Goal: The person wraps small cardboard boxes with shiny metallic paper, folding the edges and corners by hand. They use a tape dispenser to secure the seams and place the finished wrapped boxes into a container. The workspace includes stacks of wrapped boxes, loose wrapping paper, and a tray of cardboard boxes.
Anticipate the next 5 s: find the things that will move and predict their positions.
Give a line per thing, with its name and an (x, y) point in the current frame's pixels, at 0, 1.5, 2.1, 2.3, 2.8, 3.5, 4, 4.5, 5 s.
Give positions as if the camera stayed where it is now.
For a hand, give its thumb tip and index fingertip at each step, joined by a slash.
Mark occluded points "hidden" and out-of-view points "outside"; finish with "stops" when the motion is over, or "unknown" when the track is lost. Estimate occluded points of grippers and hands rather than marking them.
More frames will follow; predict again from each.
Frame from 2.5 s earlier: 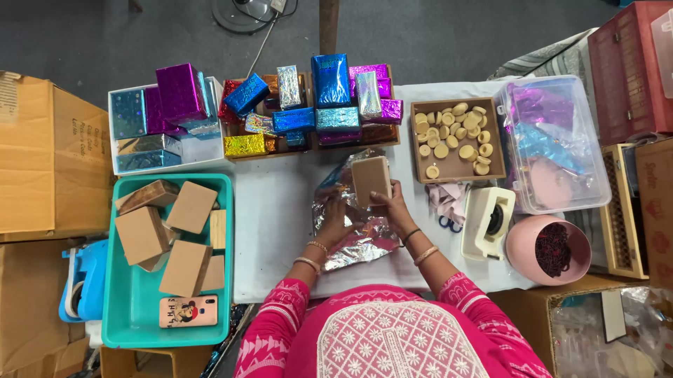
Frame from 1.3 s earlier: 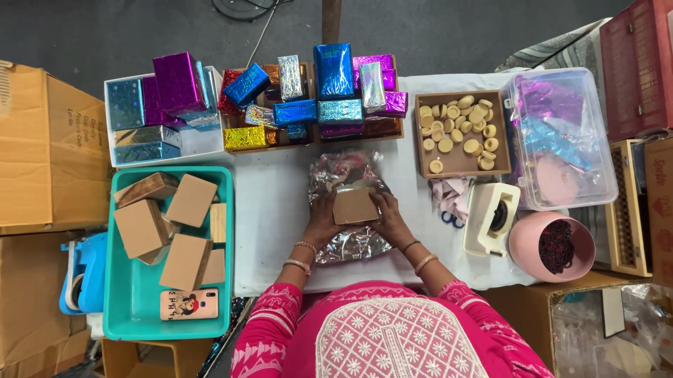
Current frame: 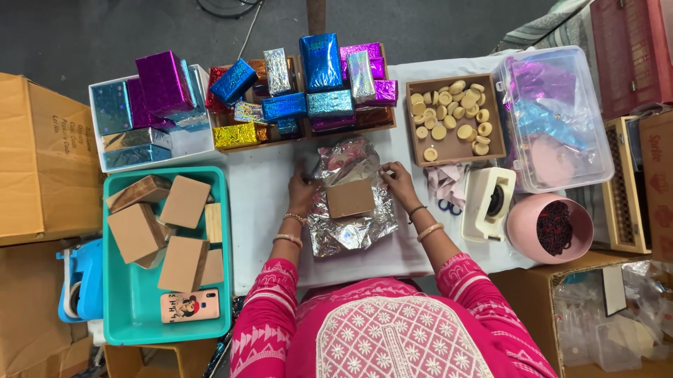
left hand: (321, 180)/(299, 158) (319, 222)/(325, 214) (323, 224)/(320, 221) (318, 221)/(307, 210) (333, 218)/(315, 203) (344, 218)/(343, 214) (348, 212)/(345, 219) (356, 216)/(355, 219) (354, 212)/(353, 214)
right hand: (380, 171)/(380, 170) (374, 211)/(370, 207) (363, 219)/(353, 202) (356, 218)/(355, 202) (364, 217)/(353, 200) stops

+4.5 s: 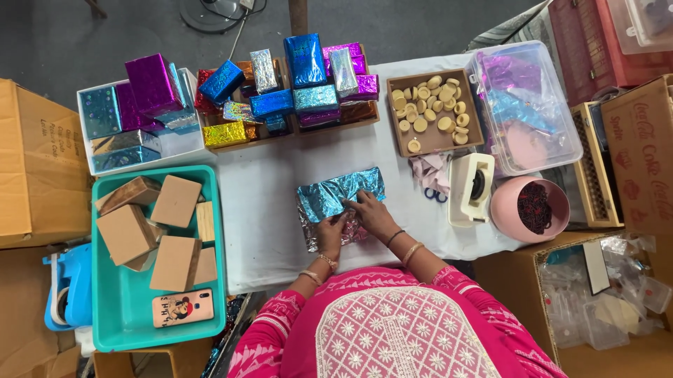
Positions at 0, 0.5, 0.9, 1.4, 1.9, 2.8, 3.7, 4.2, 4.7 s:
left hand: (346, 214)/(346, 218) (345, 211)/(343, 213) (342, 211)/(345, 217) (341, 212)/(340, 208) (348, 213)/(350, 194) (343, 214)/(353, 194) (335, 211)/(354, 195) (335, 216)/(344, 204) (319, 197)/(316, 195)
right hand: (354, 213)/(343, 198) (354, 214)/(343, 199) (356, 214)/(342, 198) (353, 216)/(344, 198) (360, 210)/(350, 199) (364, 221)/(360, 214) (362, 203)/(360, 193) (359, 192)/(361, 188) (355, 191)/(358, 187)

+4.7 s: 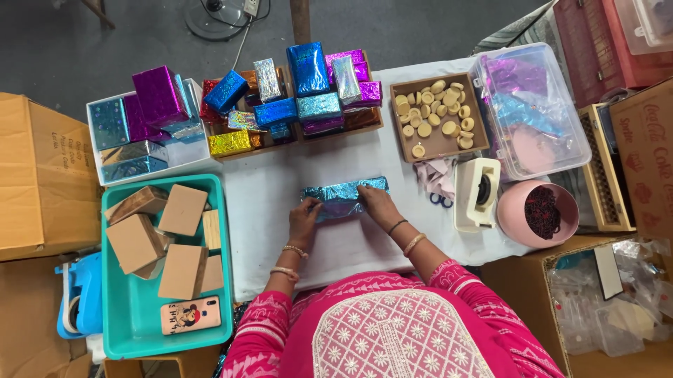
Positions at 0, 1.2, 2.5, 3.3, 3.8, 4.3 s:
left hand: (323, 204)/(320, 203) (350, 210)/(352, 195) (349, 211)/(353, 194) (344, 215)/(350, 196) stops
right hand: (359, 197)/(362, 194) (379, 198)/(384, 190) (376, 199)/(386, 198) (426, 241)/(429, 241) (502, 225)/(501, 225) (491, 220)/(495, 222)

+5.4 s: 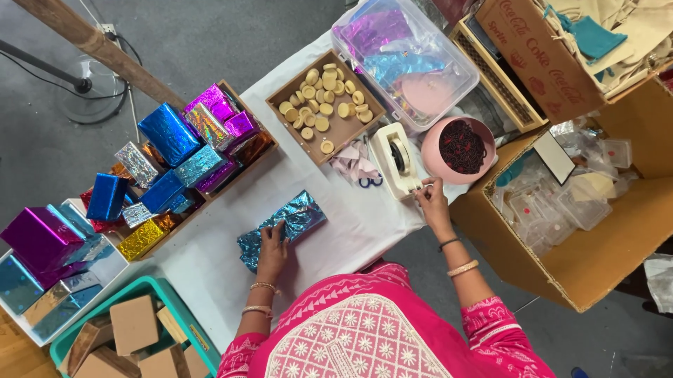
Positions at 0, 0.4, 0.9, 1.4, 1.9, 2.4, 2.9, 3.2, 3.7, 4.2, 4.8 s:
left hand: (287, 238)/(281, 220) (285, 239)/(279, 220) (287, 242)/(281, 223) (288, 240)/(282, 222) (289, 240)/(282, 223) (289, 241)/(282, 222) (289, 241)/(282, 222) (287, 239)/(280, 222) (287, 238)/(280, 222) (282, 234)/(271, 221) (284, 238)/(266, 223)
right hand: (415, 191)/(423, 185) (414, 197)/(420, 196) (416, 199)/(416, 200) (340, 226)/(341, 221) (291, 219)/(286, 216) (283, 211)/(283, 208) (292, 217)/(294, 204) (293, 210)/(296, 205) (329, 199)/(332, 202) (306, 230)/(316, 222) (299, 221)/(304, 216)

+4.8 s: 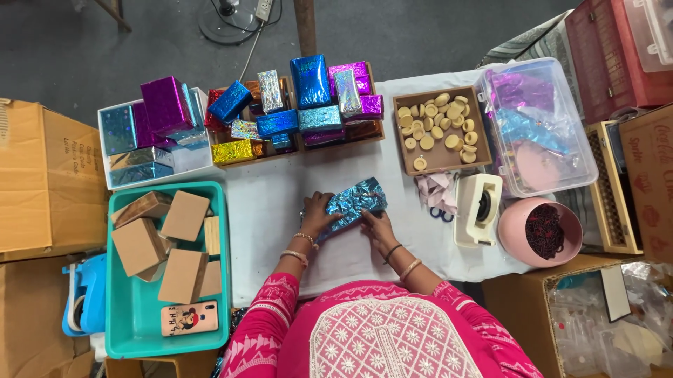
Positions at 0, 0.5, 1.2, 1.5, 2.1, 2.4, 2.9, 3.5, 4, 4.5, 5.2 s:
blue and silver metallic wrapping sheet: (347, 207) (351, 204) (363, 198) (364, 196) (365, 198) (365, 197) (365, 195) (364, 196) (360, 193) stops
left hand: (342, 217)/(334, 196) (342, 214)/(332, 196) (364, 201)/(345, 169) (363, 193)/(355, 174) (361, 189)/(357, 184) (361, 189)/(358, 184) (361, 187)/(357, 185) (362, 188)/(359, 184) (358, 187)/(356, 184) (359, 187)/(351, 176) (350, 186)/(346, 180)
right hand: (363, 210)/(368, 209) (364, 201)/(367, 197) (371, 207)/(371, 186) (370, 200)/(375, 185) (382, 187)/(386, 180) (378, 193)/(392, 184) (371, 191)/(381, 181) (374, 192)/(380, 183) (364, 197)/(370, 187) (365, 196)/(369, 189) (362, 200)/(358, 192)

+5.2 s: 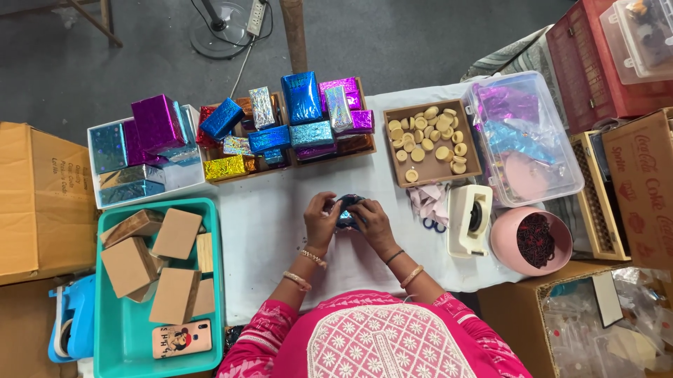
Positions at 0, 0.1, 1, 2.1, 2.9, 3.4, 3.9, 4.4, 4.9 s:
left hand: (341, 202)/(337, 196) (342, 211)/(331, 204) (348, 213)/(347, 207) (348, 223)/(354, 207) (348, 221)/(355, 206) (347, 221)/(352, 209) (344, 200)/(345, 192) (340, 203)/(344, 201) (347, 203)/(347, 198)
right hand: (354, 215)/(350, 207) (353, 215)/(350, 207) (356, 213)/(357, 197) (360, 193)/(356, 189) (371, 192)/(372, 188) (355, 203)/(361, 190) (357, 202)/(358, 195) (360, 202)/(355, 199) (355, 205)/(356, 196)

